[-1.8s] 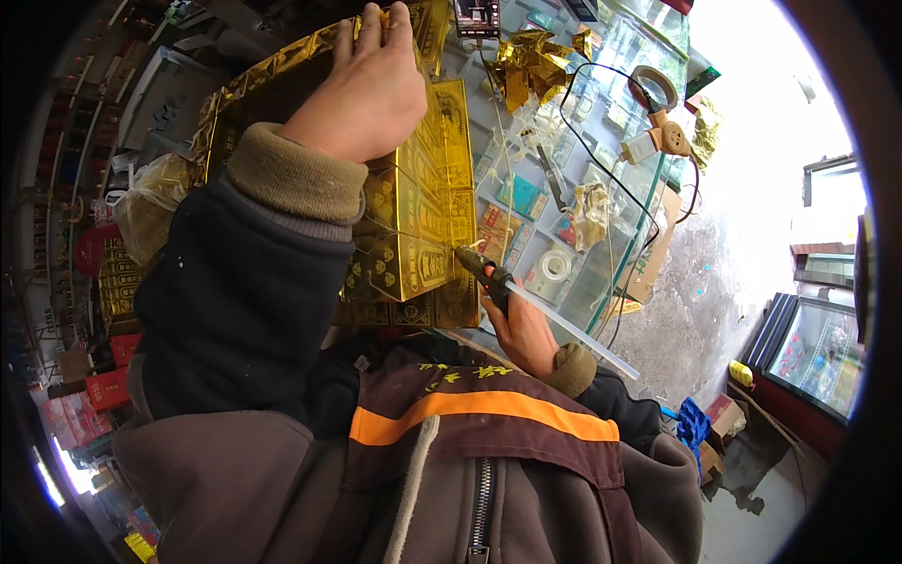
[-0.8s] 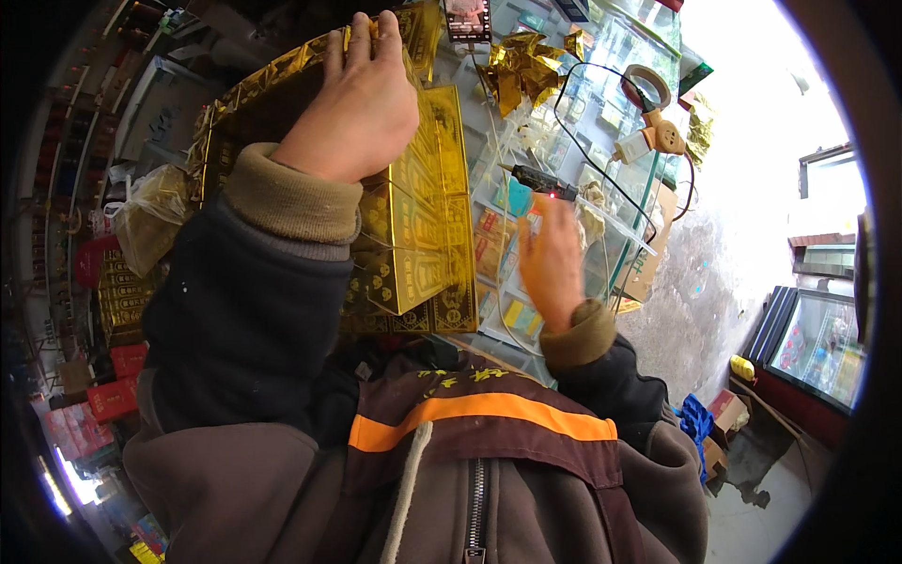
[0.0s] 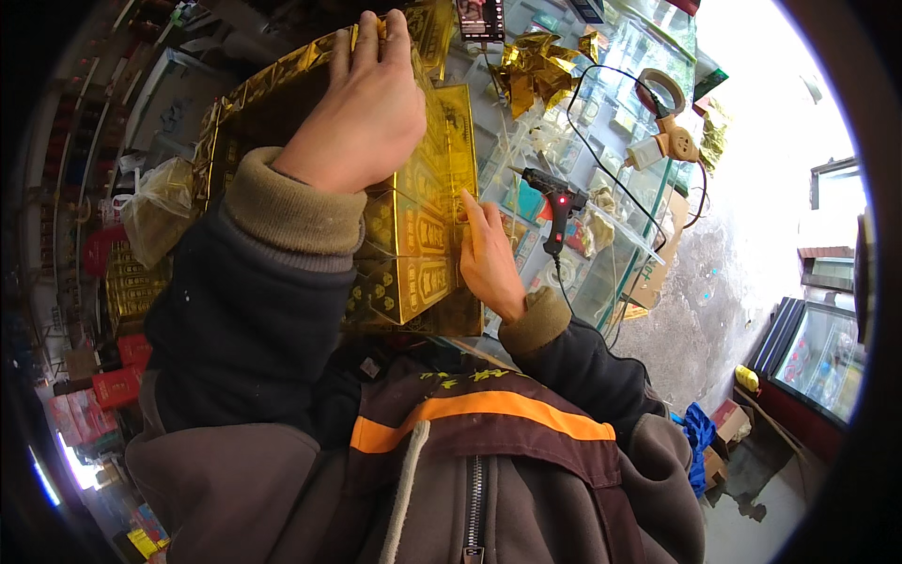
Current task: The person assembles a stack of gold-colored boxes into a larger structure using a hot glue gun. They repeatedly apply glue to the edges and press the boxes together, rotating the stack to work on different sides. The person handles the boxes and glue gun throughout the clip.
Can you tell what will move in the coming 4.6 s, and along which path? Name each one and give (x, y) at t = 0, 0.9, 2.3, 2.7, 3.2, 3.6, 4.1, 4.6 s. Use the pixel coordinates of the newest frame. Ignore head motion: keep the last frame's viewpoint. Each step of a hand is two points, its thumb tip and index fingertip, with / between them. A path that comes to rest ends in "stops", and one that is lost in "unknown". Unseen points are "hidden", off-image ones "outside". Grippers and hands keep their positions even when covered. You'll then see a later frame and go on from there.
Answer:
gold box structure: (369, 197) (375, 199) (361, 179) (381, 180) (349, 224) (331, 205) (277, 252) (307, 251)
right hand: (468, 237)/(461, 195) (469, 241)/(454, 191) (486, 309)/(494, 291) (506, 299)/(516, 276) (498, 302)/(505, 282) (530, 212)/(548, 188) (556, 220)/(575, 227) (534, 222)/(529, 230)

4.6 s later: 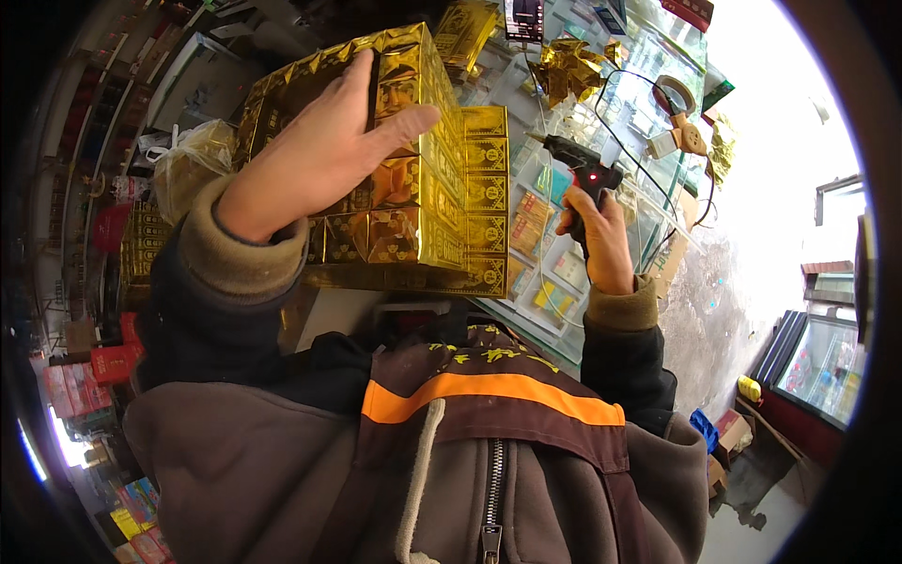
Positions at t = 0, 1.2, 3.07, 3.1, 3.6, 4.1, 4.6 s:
gold box structure: (378, 180) (382, 163) (379, 182) (379, 184) (377, 184) (380, 177) (382, 176)
black hot glue gun: (585, 169) (505, 155) (515, 207) (515, 209) (515, 237) (516, 259) (516, 276)
left hand: (423, 121)/(361, 56) (414, 150)/(368, 78) (430, 150)/(382, 72) (430, 150)/(382, 72) (436, 142)/(385, 64) (436, 136)/(387, 61) (439, 134)/(389, 58)
right hand: (571, 188)/(566, 197) (492, 170)/(502, 172) (501, 227)/(512, 221) (502, 227)/(513, 220) (504, 252)/(517, 238) (502, 277)/(510, 267) (498, 291)/(510, 282)

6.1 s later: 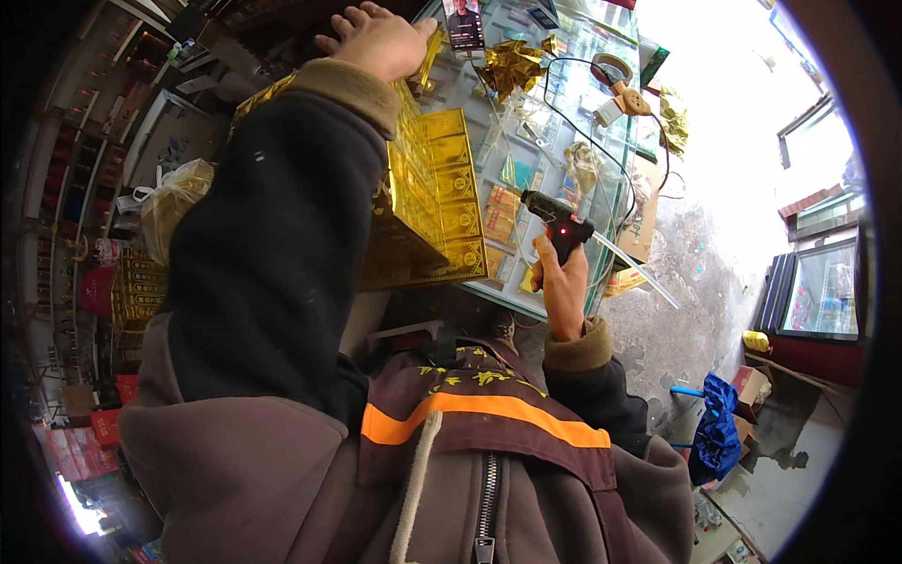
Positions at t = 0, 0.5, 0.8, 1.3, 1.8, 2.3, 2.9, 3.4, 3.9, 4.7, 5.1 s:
gold box structure: (392, 183) (399, 185) (399, 183) (336, 171) (336, 171) (349, 181) (368, 178) (363, 175) (361, 174) stops
black hot glue gun: (562, 224) (560, 216) (552, 213) (533, 214) (530, 231) (534, 235) (523, 147) (498, 149) (496, 153) (495, 172) (492, 188)
left hand: (429, 21)/(358, 1) (430, 58)/(365, 29) (435, 57)/(365, 29) (431, 165)/(380, 87) (416, 183)/(369, 99) (332, 251)/(300, 207) (399, 134)/(353, 128) (401, 153)/(367, 120) (403, 150)/(366, 116) stops
right hand: (542, 238)/(544, 241) (540, 235)/(539, 238) (530, 232)/(529, 235) (518, 226)/(515, 231) (520, 242)/(514, 247) (524, 244)/(512, 249) (506, 166)/(505, 171) (482, 168)/(491, 170) (484, 171)/(492, 171) (486, 184)/(486, 189) (480, 204)/(481, 208)

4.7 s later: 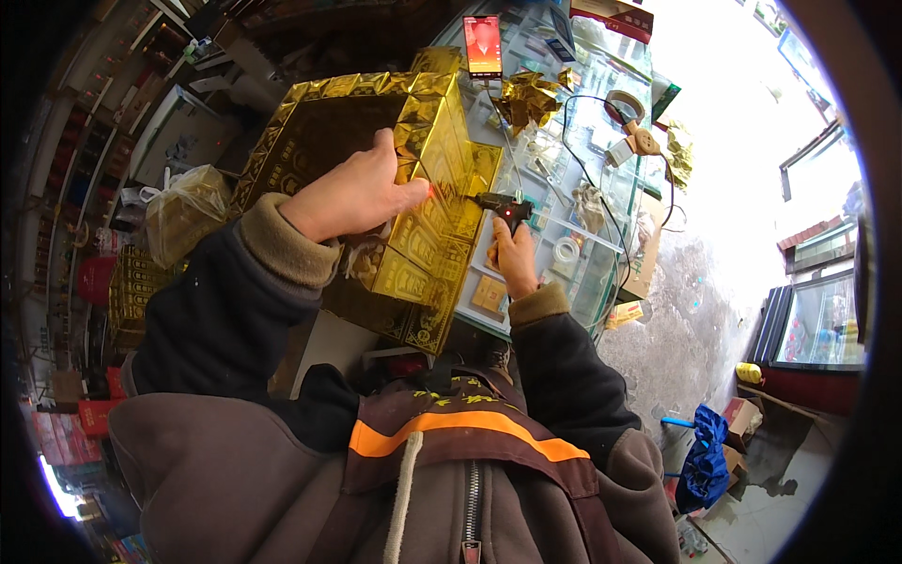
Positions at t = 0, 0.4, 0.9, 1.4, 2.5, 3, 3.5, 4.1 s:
gold box structure: (374, 204) (370, 206) (373, 212) (360, 210) (366, 203) (348, 195) (368, 189) (367, 183)
black hot glue gun: (507, 210) (504, 226) (499, 230) (509, 235) hidden (547, 232) stops
left hand: (422, 181)/(388, 146) (423, 178)/(388, 147) (434, 170)/(385, 133) (368, 349)/(366, 345) (417, 324)/(431, 320) (331, 327)/(350, 321) (384, 271)/(376, 171) (402, 265)/(371, 151)
right hand: (496, 218)/(495, 223) (488, 237)/(489, 241) (493, 234)/(484, 244) (500, 245)/(497, 249) (481, 120)/(470, 134) (487, 179)/(493, 179) (432, 348)/(444, 305) (435, 345)/(443, 305)

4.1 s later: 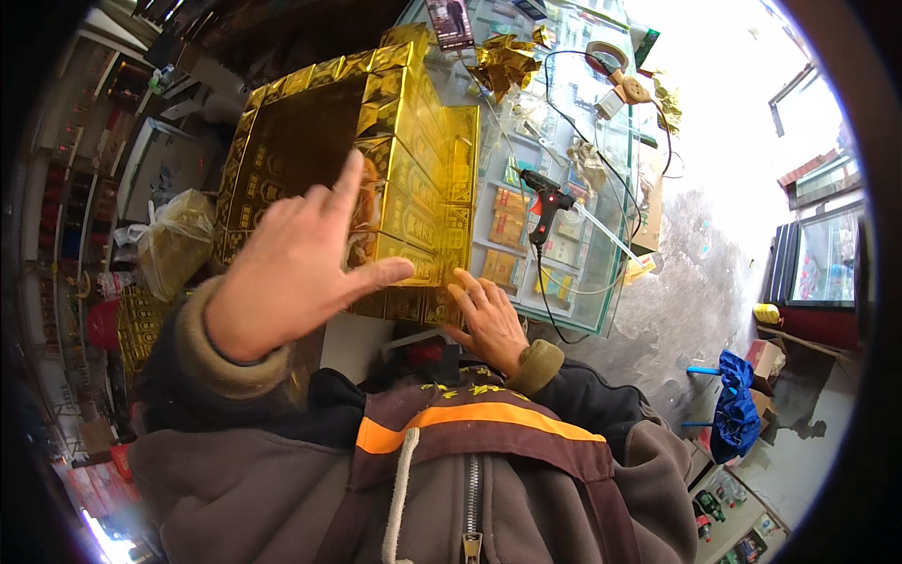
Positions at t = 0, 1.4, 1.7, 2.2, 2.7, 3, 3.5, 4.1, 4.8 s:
gold box structure: (352, 176) (386, 195) (381, 197) (381, 211) (386, 210) (389, 207) (378, 192) (392, 175) (413, 133)
black hot glue gun: (548, 197) (548, 197) (548, 197) (548, 197) (548, 197) (548, 197) (551, 197) (549, 203) (546, 149)
left hand: (400, 258)/(348, 142) (415, 63)/(413, 50) (433, 86)/(435, 62) (390, 249)/(407, 201) (409, 250)/(427, 200) (443, 241)/(461, 188) (422, 56)/(421, 42) (395, 61)/(396, 51) (391, 47)/(380, 23)
right hand: (450, 330)/(453, 288) (466, 326)/(465, 288) (467, 308)/(465, 281) (467, 292)/(466, 274) (470, 293)/(465, 277) (474, 290)/(471, 274) (540, 233)/(560, 233) (535, 237)/(552, 242) (534, 189)/(543, 197)

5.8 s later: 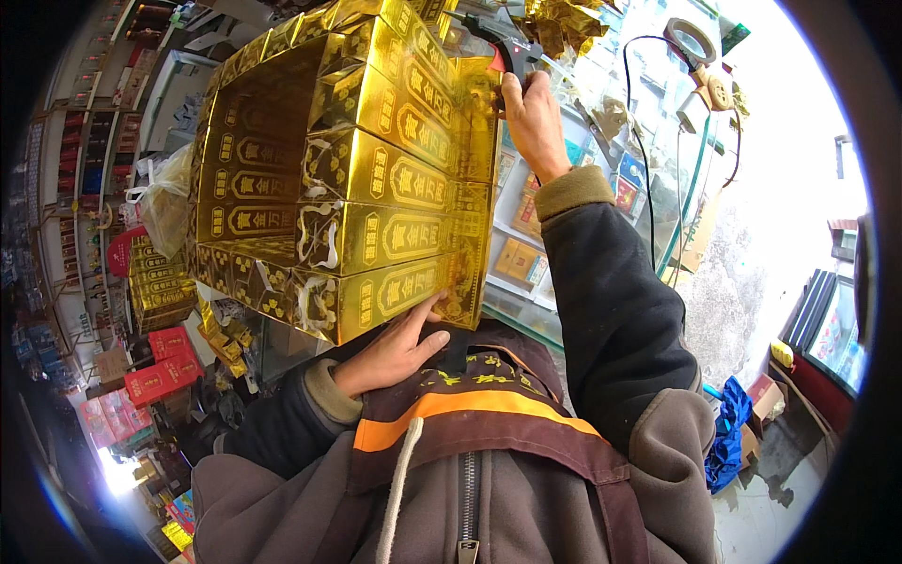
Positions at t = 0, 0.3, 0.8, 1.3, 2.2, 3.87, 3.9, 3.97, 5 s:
gold box structure: (342, 176) (342, 175) (346, 170) (354, 172) (359, 177) (365, 163) stops
black hot glue gun: (510, 51) (510, 50) (532, 55) (585, 163) (579, 166) (579, 166) (579, 166) (580, 168) (525, 115)
left hand: (445, 338)/(443, 289) (450, 340)/(444, 290) (347, 413)/(370, 377) (335, 58)/outside (333, 48)/outside (347, 52)/outside (349, 52)/outside (353, 54)/outside (372, 66)/(403, 11)
right hand: (505, 76)/(520, 88) (504, 76)/(522, 88) (520, 80)/(537, 95) (570, 191)/(591, 192) (458, 282)/(466, 237) (507, 245)/(532, 225) (527, 233)/(552, 221) (551, 216)/(576, 214) (509, 132)/(521, 134)

